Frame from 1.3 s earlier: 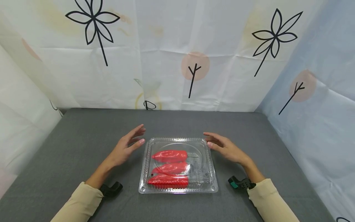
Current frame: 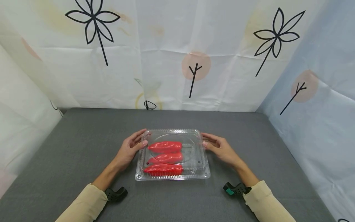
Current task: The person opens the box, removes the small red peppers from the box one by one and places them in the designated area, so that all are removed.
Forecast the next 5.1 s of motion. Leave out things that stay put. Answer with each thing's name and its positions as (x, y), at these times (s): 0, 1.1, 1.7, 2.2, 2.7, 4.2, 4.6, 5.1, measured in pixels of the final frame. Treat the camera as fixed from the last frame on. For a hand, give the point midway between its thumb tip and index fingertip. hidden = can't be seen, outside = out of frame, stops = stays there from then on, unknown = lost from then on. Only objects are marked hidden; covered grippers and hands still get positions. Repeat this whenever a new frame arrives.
clear plastic clamshell box: (172, 155) (171, 150) (171, 150) (172, 150) (173, 150) (181, 148) stops
small red pepper: (167, 158) (165, 153) (166, 153) (166, 152) (167, 154) (175, 151) stops
small red pepper: (166, 147) (163, 143) (164, 143) (164, 142) (166, 144) (175, 141) stops
left hand: (144, 136) (142, 133) (142, 133) (142, 133) (143, 134) (152, 142) (155, 151) (159, 149)
right hand: (202, 140) (201, 146) (201, 144) (199, 146) (198, 149) (203, 141) stops

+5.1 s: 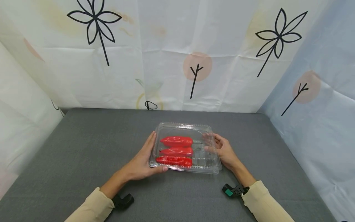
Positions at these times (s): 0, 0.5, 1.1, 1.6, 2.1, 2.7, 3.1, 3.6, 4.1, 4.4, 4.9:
small red pepper: (178, 151) (179, 151) (179, 150) (179, 150) (178, 151) (177, 155) (177, 156) (177, 160) (177, 162) stops
small red pepper: (177, 142) (178, 141) (179, 141) (179, 140) (179, 141) (177, 145) (177, 145) (176, 149) (176, 151) stops
left hand: (160, 150) (159, 149) (158, 149) (158, 148) (156, 142) (156, 129) (157, 119) (155, 118) (152, 124) (152, 126) (152, 128)

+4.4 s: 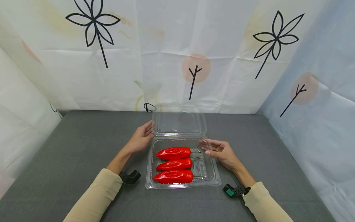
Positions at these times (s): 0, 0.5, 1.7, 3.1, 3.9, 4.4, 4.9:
left hand: (151, 128) (151, 130) (147, 128) (178, 162) (180, 165) (181, 166) (182, 162)

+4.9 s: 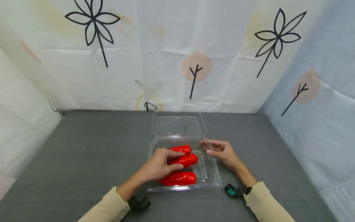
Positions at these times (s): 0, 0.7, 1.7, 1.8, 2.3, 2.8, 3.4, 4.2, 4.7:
small red pepper: (182, 162) (181, 156) (159, 135) (155, 134) (134, 122) (116, 119) (104, 123) (98, 128) (97, 131)
left hand: (183, 162) (182, 158) (157, 134) (153, 131) (131, 119) (112, 114) (99, 118) (94, 125) (94, 128)

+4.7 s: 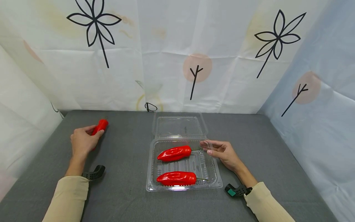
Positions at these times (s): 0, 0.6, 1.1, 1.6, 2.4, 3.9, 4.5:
left hand: (95, 128) (96, 129) (97, 129) (97, 128) (105, 121) (154, 136) (169, 144)

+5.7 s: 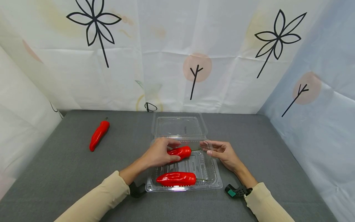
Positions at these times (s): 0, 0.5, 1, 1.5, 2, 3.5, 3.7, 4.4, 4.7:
small red pepper: (175, 154) (177, 155) (177, 157) (177, 157) (177, 154) (175, 144) (175, 144) (174, 142) (169, 138)
left hand: (180, 152) (179, 154) (178, 154) (178, 154) (178, 152) (175, 142) (175, 142) (176, 143) (171, 140)

